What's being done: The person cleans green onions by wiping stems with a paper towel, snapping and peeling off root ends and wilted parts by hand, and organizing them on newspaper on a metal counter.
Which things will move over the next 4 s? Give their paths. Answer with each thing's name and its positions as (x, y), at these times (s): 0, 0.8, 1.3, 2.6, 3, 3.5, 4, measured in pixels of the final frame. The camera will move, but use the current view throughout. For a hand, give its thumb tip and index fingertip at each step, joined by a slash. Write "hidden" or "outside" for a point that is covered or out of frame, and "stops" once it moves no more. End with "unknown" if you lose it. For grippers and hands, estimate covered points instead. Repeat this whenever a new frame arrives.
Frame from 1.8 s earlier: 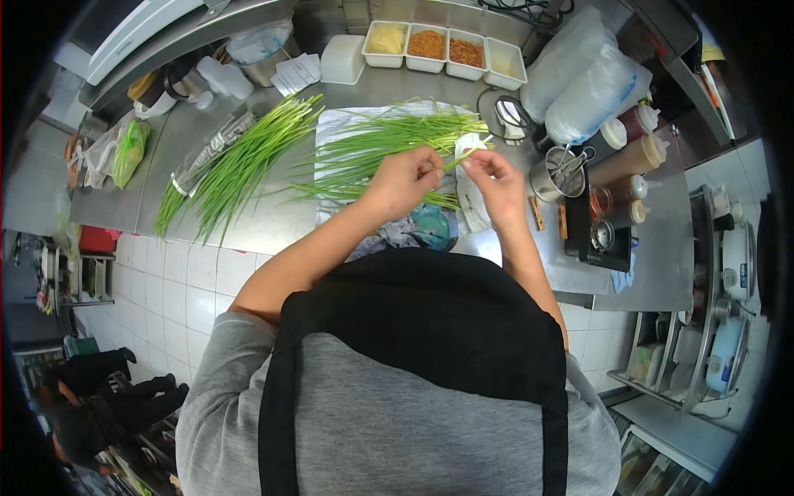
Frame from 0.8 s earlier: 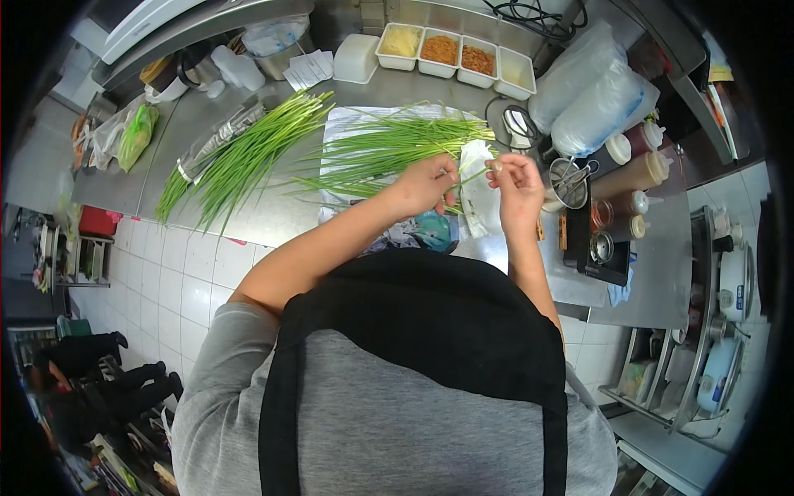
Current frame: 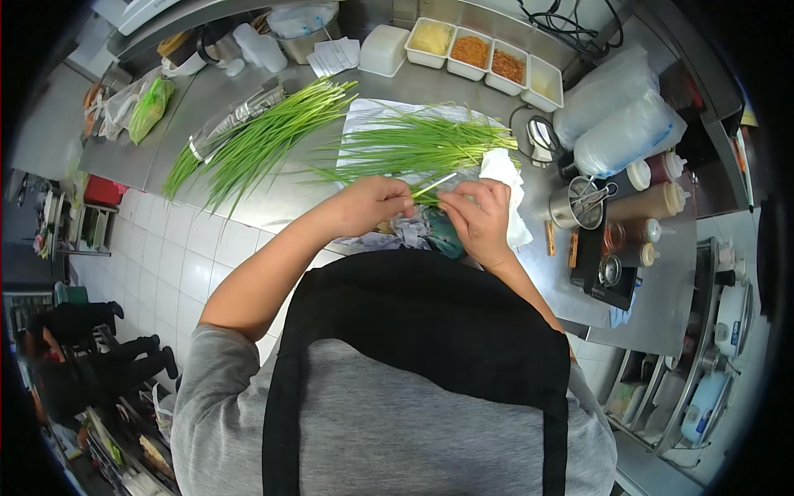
white paper towel: (506, 186) (497, 194) (549, 220) (492, 245) stops
green onion stalk: (424, 191) (316, 91) hidden hidden hidden hidden hidden
green onion stalk: hidden hidden (443, 200) (472, 179) (471, 175) (468, 174) (462, 176)
left hand: (410, 204)/(406, 216) (352, 112)/(350, 100) (431, 205)/(434, 194) (466, 181)/(467, 180) (463, 181)/(461, 183) (462, 180)/(460, 186) (454, 176)/(452, 180)
right hand: (445, 207)/(445, 196) (498, 188)/(517, 153) (563, 205)/(580, 184) (500, 178)/(492, 168) (491, 175)/(490, 172) (474, 181)/(481, 174) (477, 180)/(477, 177)

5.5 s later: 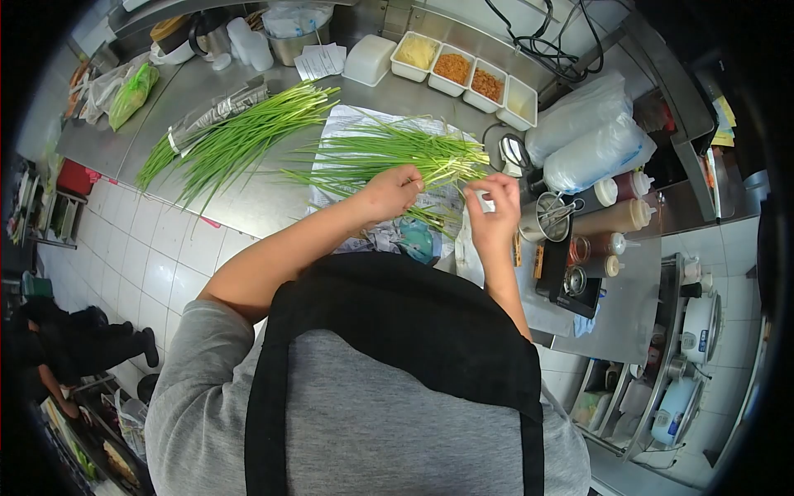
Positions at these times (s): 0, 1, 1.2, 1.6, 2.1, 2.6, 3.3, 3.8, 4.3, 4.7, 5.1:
white paper towel: (465, 252) (465, 252) (465, 252) (465, 252) (465, 252) (478, 219) (469, 198) (479, 190) (468, 189) (485, 211) (493, 222)
green onion stalk: (432, 181) (430, 182) (429, 182) (424, 176) (426, 184) (460, 195) (451, 201) (442, 201) (417, 171) (282, 64) (324, 98)
left hand: (424, 185)/(421, 191) (423, 193)/(418, 189) (426, 186)/(424, 189) (421, 181)/(419, 183) (420, 188)/(416, 188) (453, 200)/(450, 198) (446, 205)/(443, 205) (434, 202)/(432, 200) (400, 176)/(395, 169) (277, 70)/(275, 61) (335, 107)/(340, 93)
right hand: (468, 191)/(473, 181) (436, 186)/(441, 184) (434, 188)/(436, 186) (453, 181)/(451, 183) (484, 215)/(493, 209) (492, 212)/(483, 193) (482, 191)/(477, 183) (484, 184)/(481, 180) (476, 178)/(473, 170) (500, 211)/(494, 197) (509, 222)/(498, 212)

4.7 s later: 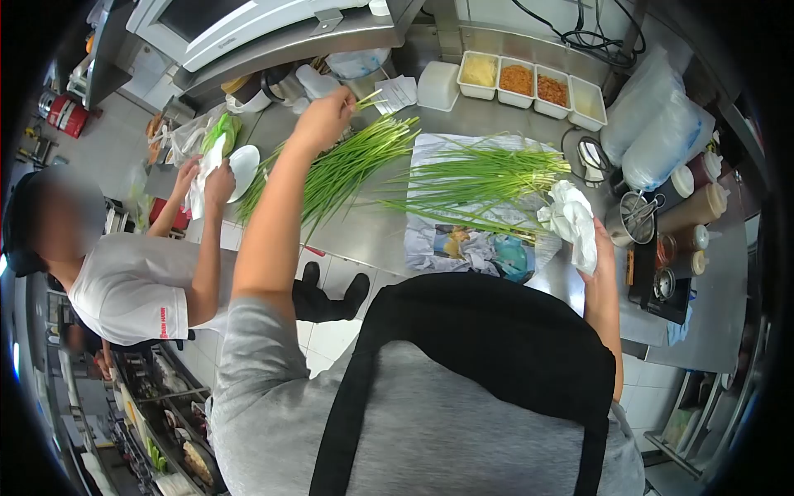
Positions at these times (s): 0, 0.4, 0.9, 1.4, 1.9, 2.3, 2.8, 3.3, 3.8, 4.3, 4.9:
white paper towel: (571, 221) (581, 231) (608, 231) (608, 251) (607, 252) (558, 214) (587, 201) (573, 193) (563, 196) (578, 208) (607, 234)
green onion stalk: (357, 105) (404, 130) hidden hidden hidden hidden hidden hidden hidden hidden hidden
green onion stalk: hidden hidden (505, 226) (511, 228) (527, 229) (548, 196) (524, 189) (527, 211) (527, 212) (531, 214) (523, 220)
left hand: (354, 111)/(350, 104) (415, 137)/(418, 123) (524, 199)/(523, 188) (493, 235)/(502, 222) (516, 226)/(519, 220) (537, 200)/(539, 197) (511, 199)/(509, 199) (512, 220)/(508, 215) (514, 217)/(512, 212) (514, 220)/(509, 219) (509, 224)/(503, 224)
right hand: (584, 219)/(578, 205) (595, 228)/(584, 220) (626, 231)/(614, 213) (624, 247)/(614, 231) (623, 250)/(614, 237) (557, 205)/(555, 191) (598, 199)/(587, 185) (579, 193)/(574, 184) (563, 192)/(563, 187) (568, 218)/(582, 192) (542, 215)/(547, 210)

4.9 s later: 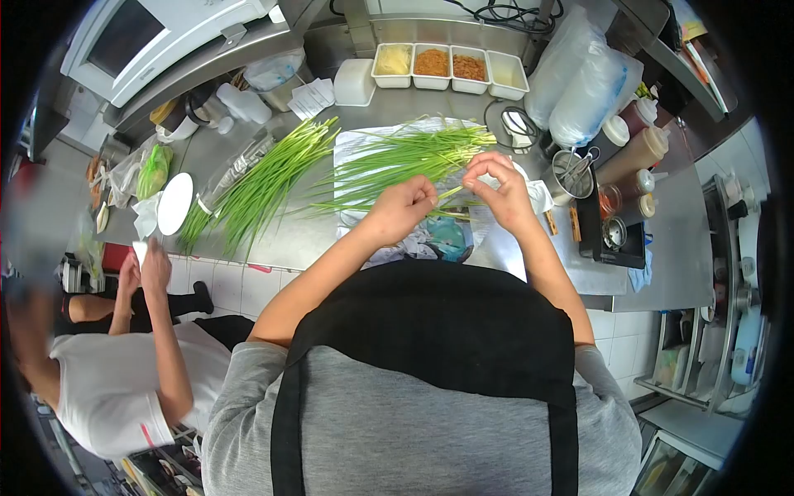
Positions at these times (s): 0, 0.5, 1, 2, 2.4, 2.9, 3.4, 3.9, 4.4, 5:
green onion stalk: (445, 195) (434, 180) (433, 182) (442, 181) (435, 177) (437, 178) (429, 170) (417, 173) (379, 175) (314, 135)
left hand: (434, 202)/(429, 204) (423, 191)/(420, 192) (423, 194)/(419, 194) (429, 189)/(432, 201) (421, 189)/(423, 197) (426, 187)/(428, 200) (423, 177)/(428, 190) (412, 170)/(418, 180) (382, 164)/(392, 172) (323, 145)/(334, 151)
right hand: (466, 186)/(470, 181) (457, 187)/(459, 168) (471, 163)/(468, 167) (492, 150)/(485, 148) (493, 146)/(485, 144) (499, 150)/(503, 136) (446, 161)/(449, 144) (424, 186)/(420, 171) (440, 164)/(443, 155) (430, 175)/(428, 165)

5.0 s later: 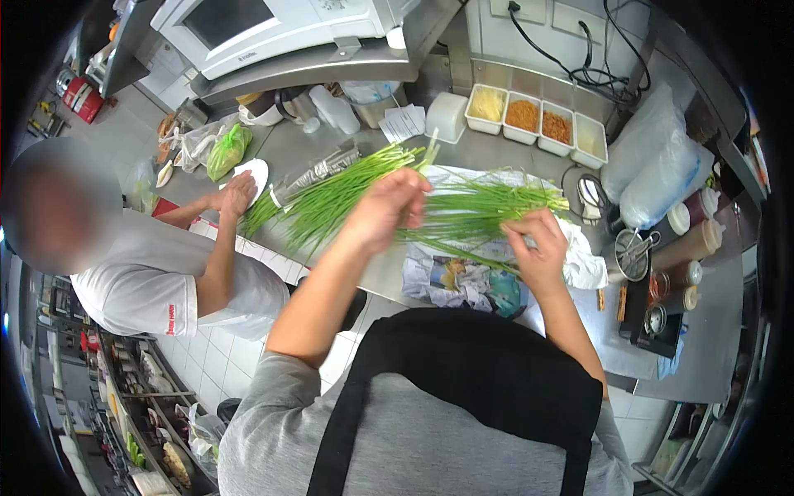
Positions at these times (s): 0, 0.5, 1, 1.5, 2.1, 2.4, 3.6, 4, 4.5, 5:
white paper towel: (581, 258) (581, 258) (581, 258) (590, 249) (596, 270) (583, 267) (575, 254) (593, 273) stops
green onion stalk: (416, 174) (375, 174) hidden hidden hidden hidden hidden hidden hidden hidden
green onion stalk: (469, 254) (469, 254) (496, 263) (499, 229) (505, 251) (507, 244) (515, 243) (512, 239) (498, 247) (410, 190)
left hand: (419, 183)/(428, 191) (379, 168)/(376, 155) (480, 260)/(481, 253) (491, 215)/(489, 212) (492, 247)/(490, 243) (494, 238)/(492, 235) (502, 243)/(500, 235) (497, 242)/(492, 232) (499, 232)/(498, 247) (420, 192)/(416, 186)
right hand: (509, 235)/(510, 226) (531, 252)/(537, 250) (577, 270)/(586, 248) (597, 251)/(610, 240) (603, 271)/(608, 266) (588, 270)/(597, 260) (576, 252)/(574, 242) (535, 244)/(536, 236) (524, 244)/(526, 240) (558, 230)/(555, 232)

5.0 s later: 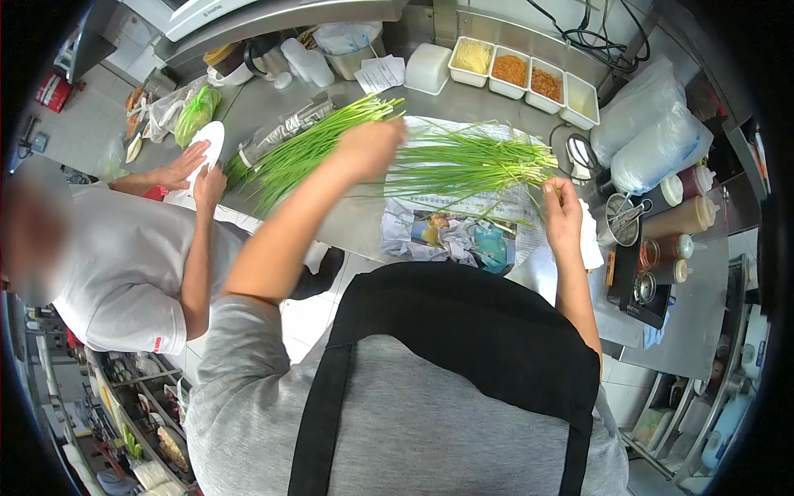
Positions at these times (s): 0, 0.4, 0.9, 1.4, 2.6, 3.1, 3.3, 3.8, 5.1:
white paper towel: (588, 236) (588, 236) (568, 208) (587, 230) (584, 283) (587, 278) (570, 271) (609, 259) (524, 198)
bunch of green onions: (471, 162) (471, 162) (496, 173) (503, 201) stops
green onion stalk: hidden hidden hidden hidden (533, 177) (525, 184) (524, 180) (528, 132) (504, 175)
left hand: (400, 141)/(395, 136) (413, 132)/(419, 119) (483, 197)/(500, 188) (498, 146)/(498, 144) (515, 182)/(518, 182) (511, 189)/(507, 184) (509, 186)/(506, 180) (515, 136)/(519, 134) (506, 191)/(513, 175)
right hand: (549, 187)/(545, 189) (531, 187)/(532, 186) (561, 230)/(573, 214) (596, 243)/(602, 237) (597, 282)/(599, 268) (599, 279)/(603, 264) (565, 278)/(576, 262) (623, 250)/(622, 241) (520, 202)/(523, 178)

